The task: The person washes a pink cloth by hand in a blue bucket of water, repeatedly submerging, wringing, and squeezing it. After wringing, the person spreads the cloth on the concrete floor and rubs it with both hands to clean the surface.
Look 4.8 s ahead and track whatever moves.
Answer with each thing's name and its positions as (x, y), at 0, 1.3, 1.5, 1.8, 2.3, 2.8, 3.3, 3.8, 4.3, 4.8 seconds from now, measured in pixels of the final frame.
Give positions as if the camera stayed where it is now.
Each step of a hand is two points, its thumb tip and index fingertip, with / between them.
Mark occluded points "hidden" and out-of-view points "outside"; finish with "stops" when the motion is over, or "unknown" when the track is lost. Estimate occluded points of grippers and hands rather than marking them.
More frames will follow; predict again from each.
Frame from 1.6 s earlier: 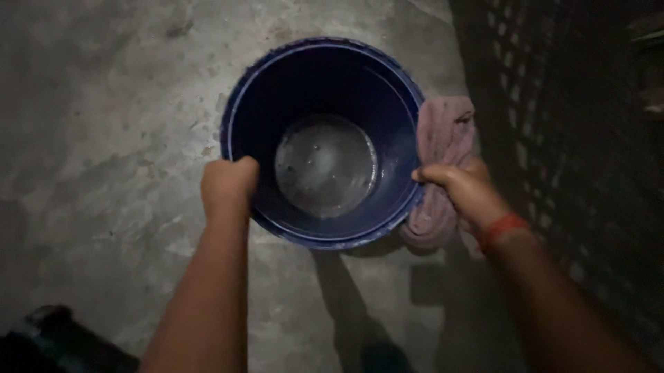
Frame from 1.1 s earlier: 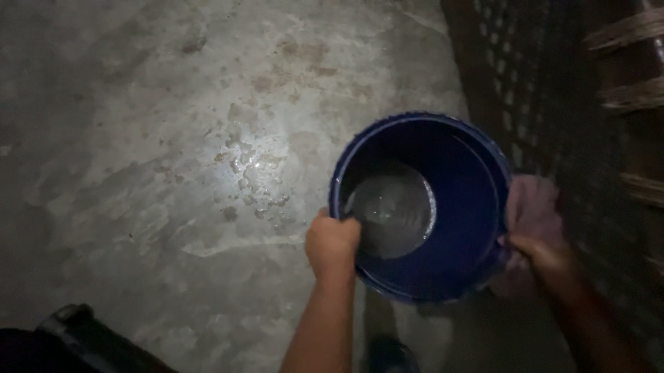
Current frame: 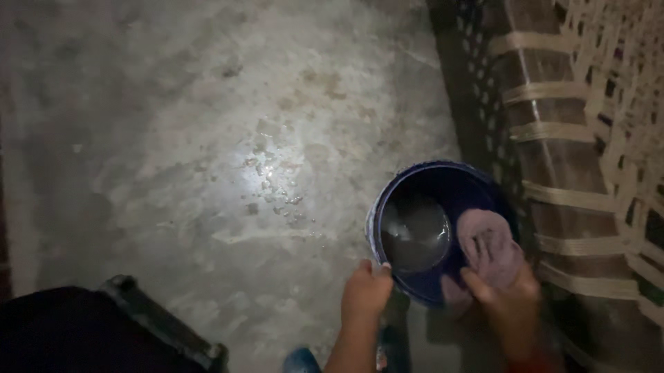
blue plastic bucket: (441, 232) (379, 364) (379, 364) (379, 364) (379, 364) (379, 364) (379, 364) hidden hidden hidden
pink cloth: (488, 247) (245, 221) (175, 232) (187, 211) (127, 214) (64, 192) outside (10, 200) (74, 126) (80, 137)
left hand: (386, 265)/(368, 265) outside/(11, 198) outside outside unknown
right hand: (472, 277)/(469, 264) (237, 182)/(264, 207) (259, 159)/(243, 185) (225, 126)/(221, 126) outside/(94, 39) outside (161, 123)/(176, 109) (128, 242)/(139, 197) (257, 105)/(274, 113) (273, 35)/(295, 49)

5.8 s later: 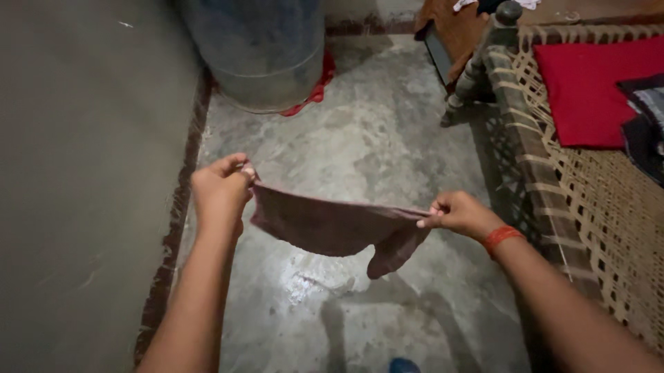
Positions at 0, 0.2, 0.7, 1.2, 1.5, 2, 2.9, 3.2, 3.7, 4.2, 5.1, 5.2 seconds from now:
pink cloth: (337, 226) (342, 207) (347, 163) (350, 185) (350, 185) (350, 185) (347, 190) (345, 193) (346, 195) (346, 193) (360, 203) (359, 203)
left hand: (250, 171)/(248, 159) (261, 160)/(261, 153) (278, 138)/(277, 134) (297, 225)/(297, 225) (321, 225)/(317, 221) (340, 212)/(336, 207) (352, 213)/(341, 205) (352, 213)/(344, 206) (353, 216)/(344, 203) (357, 215)/(341, 201) (368, 227)/(371, 215) (363, 225)/(366, 211)
right hand: (422, 225)/(437, 221) (420, 199)/(433, 199) (413, 154)/(420, 155) (403, 235)/(405, 232) (399, 236)/(402, 233) (398, 217)/(401, 208) (392, 184)/(400, 175) (386, 186)/(394, 178) (390, 194)/(398, 186) (381, 200)/(392, 185) (403, 217)/(402, 208) (400, 218)/(401, 208)

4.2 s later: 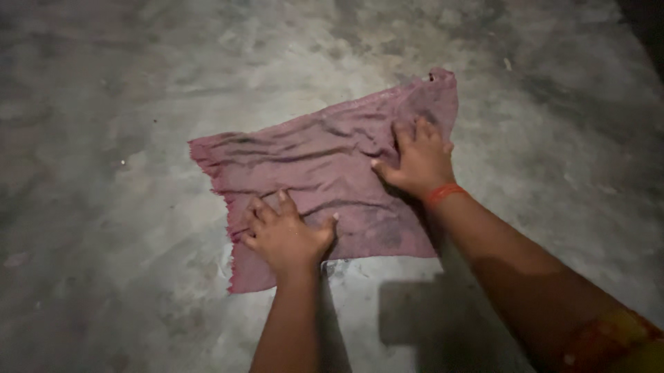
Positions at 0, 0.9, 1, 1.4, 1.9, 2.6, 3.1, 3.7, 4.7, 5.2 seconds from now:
pink cloth: (327, 181) (382, 206) (381, 205) (347, 199) (332, 184) (460, 156) (522, 179) (437, 175) (205, 238) (207, 250)
left hand: (333, 219)/(279, 190) (360, 238)/(360, 207) (343, 234)/(343, 199) (261, 220)/(257, 202) (277, 214)/(251, 200) (430, 209)/(421, 180) (457, 219)/(459, 204) (321, 194)/(327, 174) (180, 263)/(158, 242) (195, 242)/(190, 212)
right hand: (377, 167)/(397, 124) (440, 199)/(431, 176) (436, 202)/(430, 179) (412, 194)/(420, 174) (379, 176)/(372, 145) (527, 163)/(517, 139) (594, 222)/(608, 197) (447, 181)/(465, 173) (283, 248)/(274, 211) (293, 246)/(275, 226)

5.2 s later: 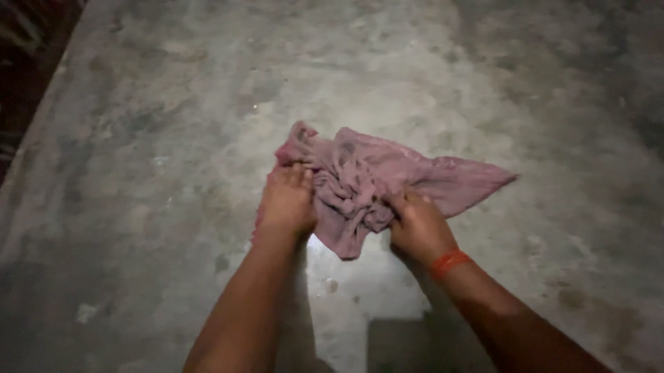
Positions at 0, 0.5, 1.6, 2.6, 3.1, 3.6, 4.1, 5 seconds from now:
pink cloth: (358, 190) (278, 196) (289, 204) (349, 209) (356, 204) (502, 181) (571, 190) (598, 196)
left hand: (306, 195)/(307, 169) (170, 240)/(160, 220) (266, 242)/(249, 230) (326, 238)/(316, 195) (325, 233)/(295, 181) (471, 213)/(446, 165) (524, 206)/(513, 160) (543, 206)/(531, 165)
right hand: (396, 220)/(384, 197) (320, 216)/(310, 200) (347, 204)/(351, 192) (389, 206)/(380, 167) (420, 173)/(403, 159) (603, 178)/(593, 154) (653, 228)/outside outside

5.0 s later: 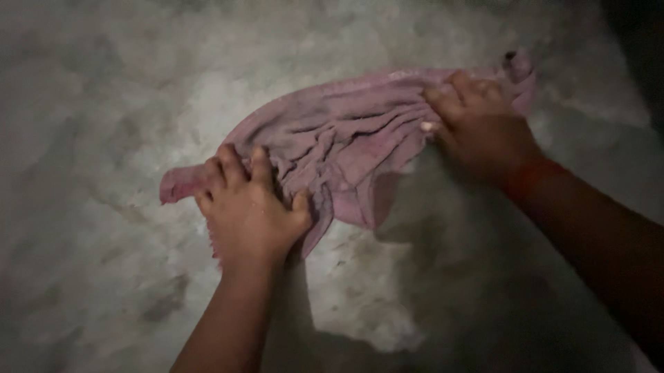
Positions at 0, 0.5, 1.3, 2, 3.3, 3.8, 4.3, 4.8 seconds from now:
pink cloth: (348, 145) (409, 98) (360, 147) outside outside outside outside outside
left hand: (303, 197)/(258, 149) (363, 136)/(328, 80) (315, 185)/(278, 139) outside outside outside outside outside
right hand: (432, 127)/(432, 89) (496, 94)/(510, 52) (413, 140)/(432, 111) (48, 329)/(27, 261) outside/(22, 345) outside outside outside

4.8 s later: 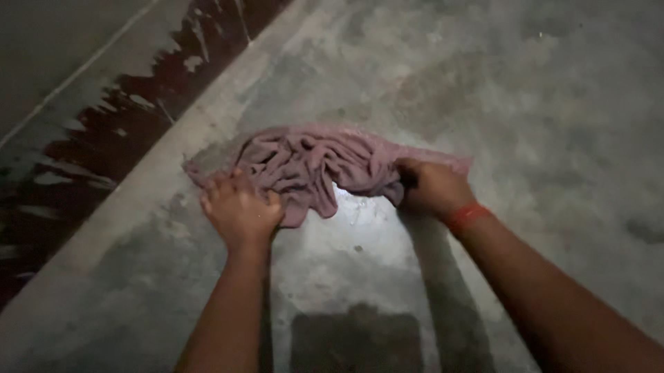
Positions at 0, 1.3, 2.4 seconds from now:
pink cloth: (316, 168) (430, 181) (408, 149)
left hand: (268, 192)/(237, 168) (422, 222)/(408, 180) (370, 186)/(360, 172)
right hand: (398, 192)/(396, 167) (467, 183)/(475, 155) (488, 173)/(481, 145)

